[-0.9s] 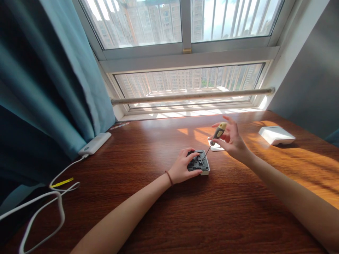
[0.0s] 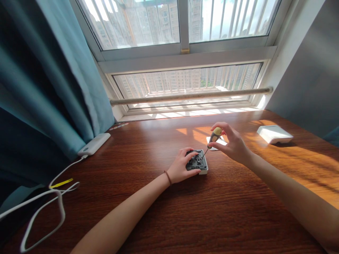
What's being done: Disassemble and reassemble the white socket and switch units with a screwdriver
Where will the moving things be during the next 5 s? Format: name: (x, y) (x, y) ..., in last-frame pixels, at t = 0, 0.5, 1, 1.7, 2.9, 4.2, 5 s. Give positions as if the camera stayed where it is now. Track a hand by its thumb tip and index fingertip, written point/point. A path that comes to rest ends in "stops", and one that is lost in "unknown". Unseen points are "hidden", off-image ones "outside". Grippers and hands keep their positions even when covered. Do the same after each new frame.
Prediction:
right hand: (210, 143)/(213, 130) (215, 142)/(211, 126) (214, 139)/(210, 123) (215, 135)/(219, 125) (213, 138)/(216, 123) (214, 136)/(214, 121) (216, 136)/(218, 121)

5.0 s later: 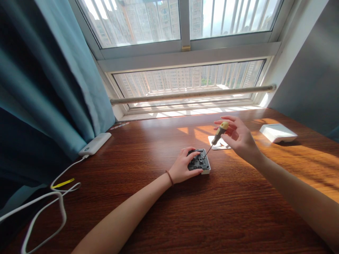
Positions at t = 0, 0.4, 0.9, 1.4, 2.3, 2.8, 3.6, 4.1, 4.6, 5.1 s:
yellow and gray screwdriver: (217, 136) (216, 136) (216, 137) (216, 136) (217, 137) (224, 132) (212, 161) stops
small dark screw: hidden hidden hidden hidden hidden hidden hidden hidden (203, 151) (162, 148)
right hand: (219, 135)/(221, 120) (219, 135)/(219, 119) (218, 134)/(219, 122) (218, 135)/(220, 118) (216, 137)/(217, 123) (224, 128)/(228, 116) (205, 152)/(206, 151) stops

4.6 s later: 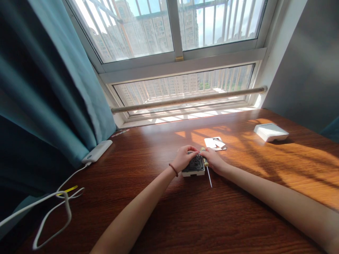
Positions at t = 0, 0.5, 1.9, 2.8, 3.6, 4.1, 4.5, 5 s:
yellow and gray screwdriver: (206, 164) (206, 163) (206, 164) (206, 163) (195, 138) (195, 140) (195, 140) (193, 142)
small dark screw: (198, 152) (160, 152) (156, 158) (154, 155) stops
left hand: (199, 152)/(199, 153) (162, 151)/(161, 152) (156, 154)/(153, 156) (154, 151)/(152, 151) (188, 172)/(183, 151) (189, 174)/(186, 153) stops
right hand: (199, 154)/(201, 154) (199, 154)/(201, 153) (199, 154)/(201, 154) (199, 153)/(202, 153) (191, 138)/(197, 134) (192, 139)/(198, 135) (192, 140)/(197, 135) (191, 144)/(194, 136)

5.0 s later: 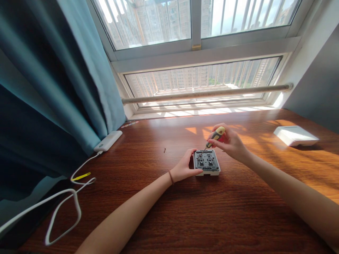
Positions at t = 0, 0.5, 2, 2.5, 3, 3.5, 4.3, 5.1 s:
yellow and gray screwdriver: (212, 140) (209, 142) (212, 138) (209, 141) (205, 141) (205, 140) (202, 136) (206, 136)
right hand: (210, 142)/(213, 133) (213, 145)/(211, 129) (212, 140)/(214, 126) (210, 143)/(211, 128) (203, 142)/(202, 132) (203, 138)/(201, 129) (207, 133)/(204, 122) (207, 133)/(206, 123)

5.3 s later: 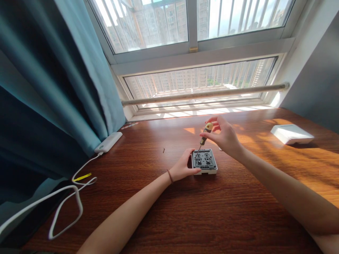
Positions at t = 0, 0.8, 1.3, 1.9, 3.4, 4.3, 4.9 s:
left hand: (201, 171)/(198, 150) (201, 171)/(198, 150) (201, 171)/(198, 150) (201, 171)/(198, 150) (201, 171)/(198, 150) (198, 166)/(196, 152) (196, 162)/(196, 158)

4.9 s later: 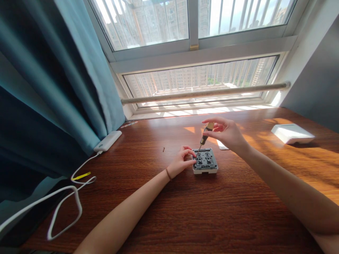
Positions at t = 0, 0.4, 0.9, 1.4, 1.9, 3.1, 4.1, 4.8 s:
yellow and gray screwdriver: (205, 135) (204, 135) (204, 134) (205, 135) (205, 135) (213, 136) stops
left hand: (197, 161)/(196, 157) (197, 161)/(196, 158) (197, 161)/(196, 158) (197, 162)/(196, 158) (197, 161)/(196, 158) (195, 159)/(196, 159) (197, 157)/(197, 157) (196, 160)/(194, 144)
right hand: (204, 133)/(203, 122) (204, 134)/(203, 122) (204, 133)/(206, 124) (204, 134)/(204, 122) (203, 135)/(203, 125) (214, 136)/(216, 126) stops

